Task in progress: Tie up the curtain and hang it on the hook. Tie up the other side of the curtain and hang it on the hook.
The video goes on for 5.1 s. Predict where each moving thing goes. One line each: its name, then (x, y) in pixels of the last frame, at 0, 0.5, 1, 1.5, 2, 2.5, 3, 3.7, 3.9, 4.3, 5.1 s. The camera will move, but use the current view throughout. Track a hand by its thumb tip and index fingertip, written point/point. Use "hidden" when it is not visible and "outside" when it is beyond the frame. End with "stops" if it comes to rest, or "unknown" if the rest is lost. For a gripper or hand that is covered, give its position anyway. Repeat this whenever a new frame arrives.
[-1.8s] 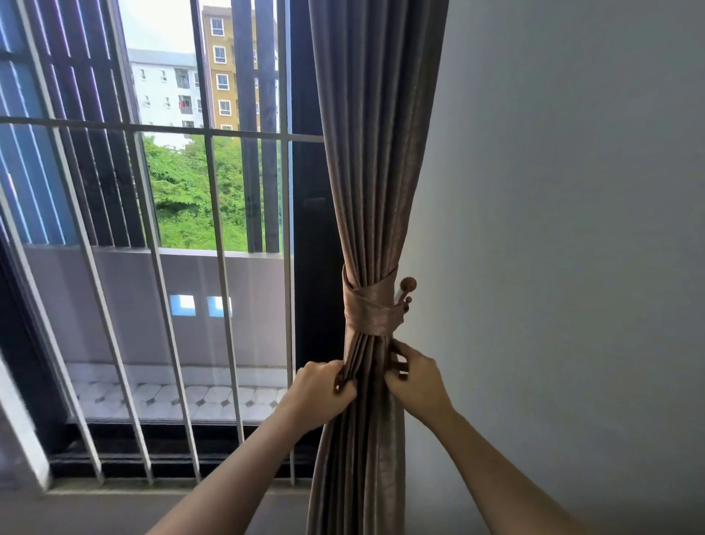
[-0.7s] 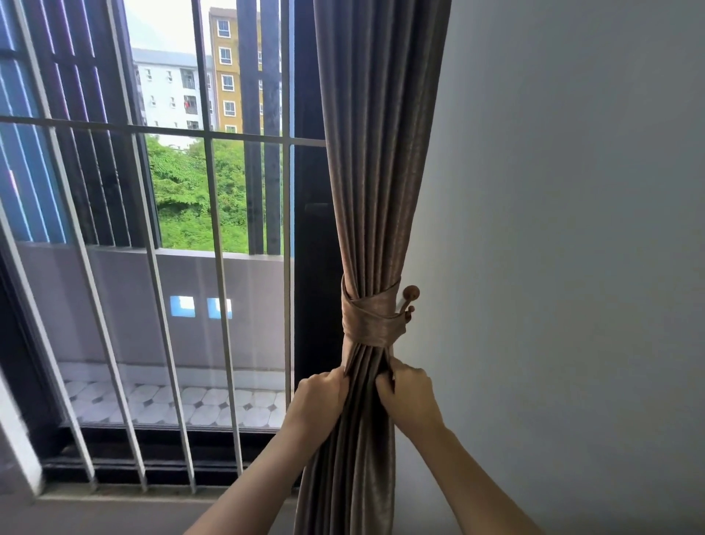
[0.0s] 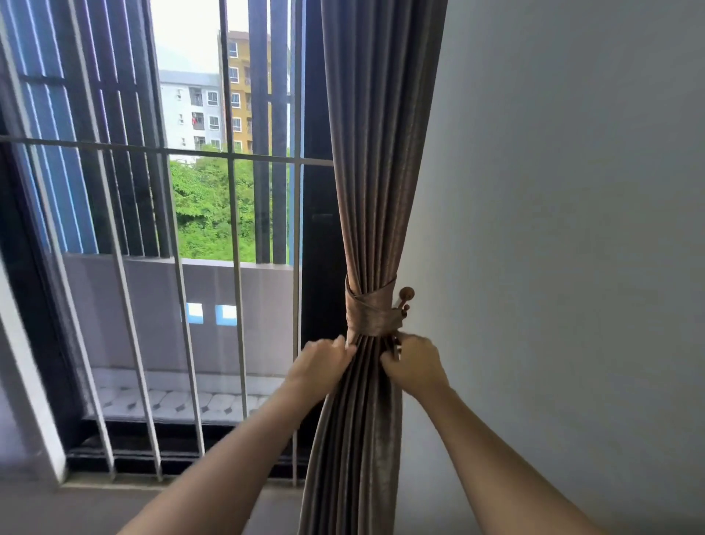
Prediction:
brown pleated curtain: (372, 254) (382, 273) hidden hidden hidden hidden hidden hidden hidden hidden hidden
left hand: (349, 341)/(340, 348) (250, 312)/(243, 316) outside outside outside outside outside outside outside outside outside
right hand: (388, 347)/(390, 347) (278, 314)/(276, 310) outside outside outside outside outside outside outside outside outside

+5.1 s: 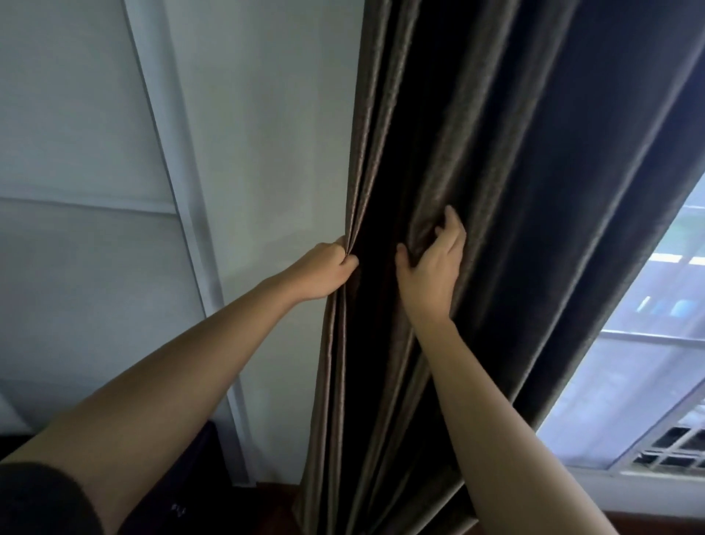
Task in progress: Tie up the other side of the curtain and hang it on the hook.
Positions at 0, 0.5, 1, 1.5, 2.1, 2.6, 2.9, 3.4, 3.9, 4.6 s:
brown pleated curtain: (474, 243) (475, 244) (491, 247) (479, 244) (487, 240) (484, 248) (480, 240) (483, 236) (486, 239) (479, 241)
left hand: (353, 255)/(348, 265) (365, 274)/(364, 280) (400, 290)/(375, 302) (365, 277)/(354, 291) (391, 284)/(375, 295) (384, 286)/(373, 297) (389, 296)/(398, 285) (408, 291)/(415, 286) (419, 301)/(425, 295) (409, 291)/(411, 284)
right hand: (404, 249)/(446, 215) (371, 355)/(372, 322) (363, 353)/(363, 324) (408, 305)/(414, 278) (384, 341)/(380, 310) (419, 330)/(436, 300) (468, 281)/(514, 262) (426, 327)/(427, 283) (407, 360)/(406, 307) (501, 329)/(566, 306)

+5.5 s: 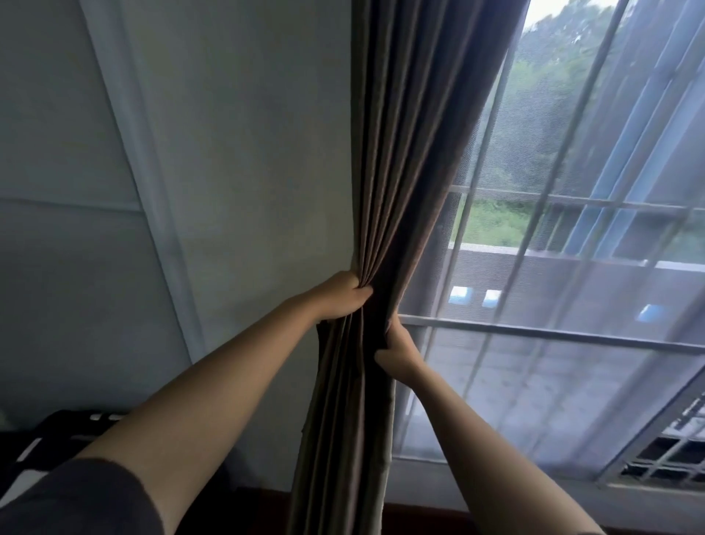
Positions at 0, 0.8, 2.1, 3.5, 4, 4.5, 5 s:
brown pleated curtain: (394, 243) (399, 252) (413, 218) (403, 222) (392, 224) (401, 230) (410, 232)
left hand: (369, 287)/(371, 287) (376, 285)/(372, 290) (379, 304)/(384, 292) (376, 272)/(365, 271) (377, 283)/(381, 279) (386, 284)/(389, 280) (409, 305)/(409, 302)
right hand: (378, 357)/(375, 294) (361, 361)/(381, 311) (427, 273)/(413, 276) (406, 299)/(416, 275) (395, 295)/(375, 298) (408, 303)/(388, 298) (404, 303)/(380, 292)

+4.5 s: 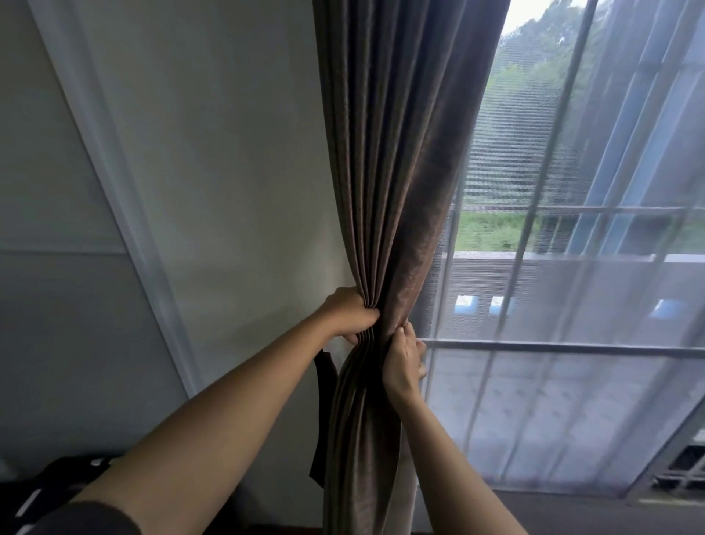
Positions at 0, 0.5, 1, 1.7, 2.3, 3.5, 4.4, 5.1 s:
brown pleated curtain: (388, 254) (395, 256) (403, 261) (318, 253) (255, 270) (377, 263) (390, 257) (394, 253)
brown fabric curtain tieback: (323, 414) (323, 414) (323, 414) (323, 407) (323, 403) (411, 376) (370, 389) (377, 341)
left hand: (376, 312)/(380, 306) (399, 334)/(400, 329) (429, 323)/(398, 301) (345, 315)/(338, 302) (283, 306)/(282, 281) (392, 290)/(384, 287) (413, 290)/(400, 297) (416, 298)/(395, 301)
right hand: (401, 329)/(380, 325) (396, 329)/(370, 320) (380, 354)/(365, 345) (342, 343)/(336, 340) (317, 362)/(325, 359) (388, 337)/(384, 340) (354, 370)/(363, 349) (352, 339)/(383, 343)

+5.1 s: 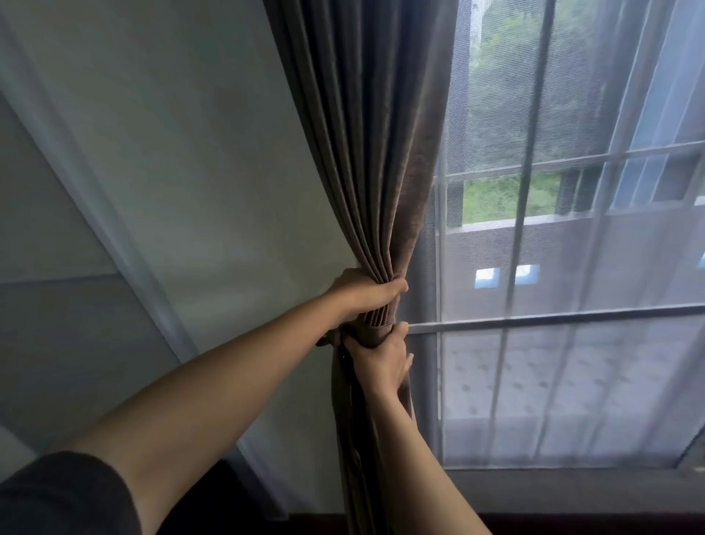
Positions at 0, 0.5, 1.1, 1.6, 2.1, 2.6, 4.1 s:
brown pleated curtain: (381, 237) (368, 259) (371, 277) (368, 276) (374, 270) (370, 276) (360, 271)
brown fabric curtain tieback: (363, 334) (369, 347) (377, 354) (377, 356) (381, 368) (379, 370) (405, 378)
left hand: (407, 282)/(389, 287) (349, 364)/(346, 335) (349, 341)/(337, 347) (355, 354)/(365, 355) (362, 348)/(373, 351) (365, 348)/(381, 354) (420, 373)/(399, 376)
right hand: (347, 333)/(382, 333) (361, 352)/(388, 337) (357, 372)/(370, 342) (356, 376)/(361, 341) (388, 369)/(370, 355) (392, 359)/(382, 360) (390, 334)/(374, 327)

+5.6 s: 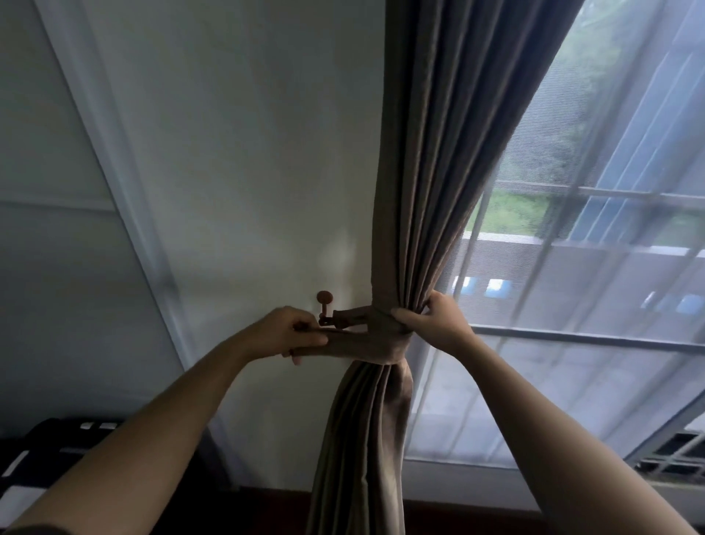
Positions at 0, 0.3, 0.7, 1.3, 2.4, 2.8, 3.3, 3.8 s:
brown pleated curtain: (405, 254) (411, 251) (405, 254) (398, 260) (369, 290) (329, 295) (372, 301) (373, 299)
left hand: (325, 339)/(319, 344) (317, 319)/(314, 320) (327, 308)/(319, 311) (320, 316)/(321, 329) (343, 393)/(341, 370) (319, 393)/(308, 378) (362, 397)/(350, 382) (358, 396)/(347, 384)
right hand: (391, 311)/(399, 306) (392, 311)/(399, 307) (385, 310)/(396, 306) (380, 307)/(389, 301) (345, 389)/(356, 352) (329, 377)/(325, 351) (377, 376)/(366, 356) (364, 410)/(369, 362)

